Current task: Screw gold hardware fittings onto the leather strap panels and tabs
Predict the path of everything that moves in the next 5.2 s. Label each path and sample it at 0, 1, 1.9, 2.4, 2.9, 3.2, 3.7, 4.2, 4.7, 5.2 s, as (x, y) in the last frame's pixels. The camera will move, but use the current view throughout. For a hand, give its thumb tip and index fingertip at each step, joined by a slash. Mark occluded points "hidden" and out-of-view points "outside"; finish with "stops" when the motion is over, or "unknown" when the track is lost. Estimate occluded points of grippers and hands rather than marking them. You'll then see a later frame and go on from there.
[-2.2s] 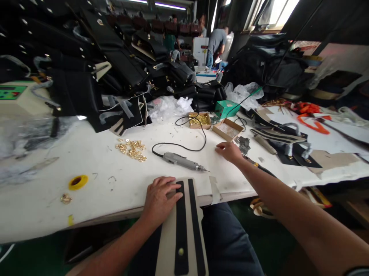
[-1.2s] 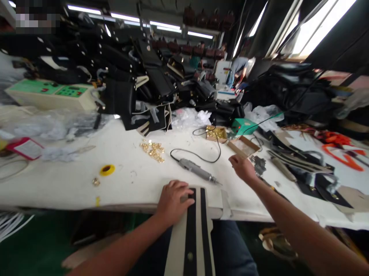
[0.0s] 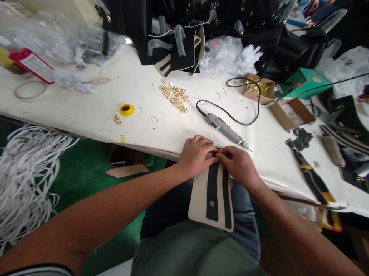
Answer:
black and beige striped leather panel with gold fittings: (212, 192) (212, 190) (213, 189) (213, 191) (213, 191) (213, 192) (213, 191) (213, 192) (210, 189) (212, 169)
grey electric screwdriver: (225, 130) (225, 130) (233, 122) (277, 124) (263, 131) (261, 132) (256, 133) (257, 134) (287, 164) (241, 142)
right hand: (218, 155)/(219, 157) (217, 153)/(218, 156) (237, 132)/(233, 128) (240, 127)/(246, 139) (232, 135)/(238, 144) (231, 136)/(238, 145) (224, 139)/(233, 146) (223, 137)/(229, 144) (212, 143)/(219, 147) (234, 138)/(233, 133)

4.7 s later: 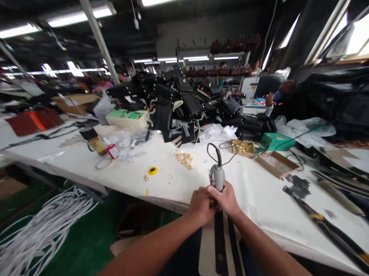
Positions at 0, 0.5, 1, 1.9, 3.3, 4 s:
black and beige striped leather panel with gold fittings: (220, 244) (219, 219) (219, 238) (228, 228) (238, 249) (243, 231)
grey electric screwdriver: (217, 182) (228, 185) (242, 195) stops
left hand: (220, 209)/(218, 199) (224, 212)/(218, 203) (223, 214)/(217, 207) (225, 218)/(231, 218) (228, 213)/(231, 212) (240, 234)/(244, 235)
right hand: (207, 186)/(214, 191) (232, 187)/(232, 182) (227, 236)/(231, 222) (231, 224)/(230, 218) (259, 211)/(258, 199) (265, 213)/(262, 207)

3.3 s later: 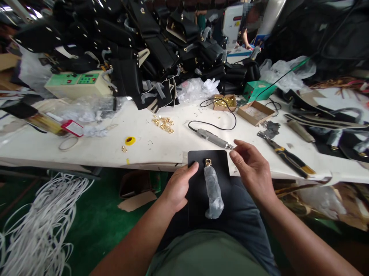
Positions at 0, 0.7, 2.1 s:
black and beige striped leather panel with gold fittings: (209, 188) (215, 174) (206, 177)
left hand: (200, 163)/(205, 161) (210, 176)/(216, 177) (205, 173)/(207, 182)
right hand: (229, 155)/(230, 146) (235, 155)/(233, 152) (213, 195)/(211, 190)

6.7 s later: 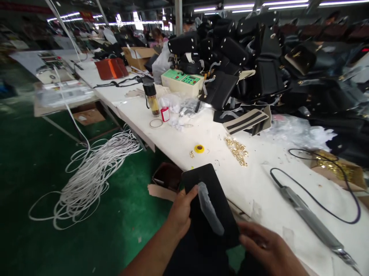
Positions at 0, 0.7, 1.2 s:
black leather panel with plastic-wrapped handle: (210, 209) (188, 225) (187, 213)
small gold ring fitting: (191, 154) (192, 155) (201, 166)
left hand: (200, 185)/(203, 183) (186, 205)/(190, 202) (182, 198)/(187, 198)

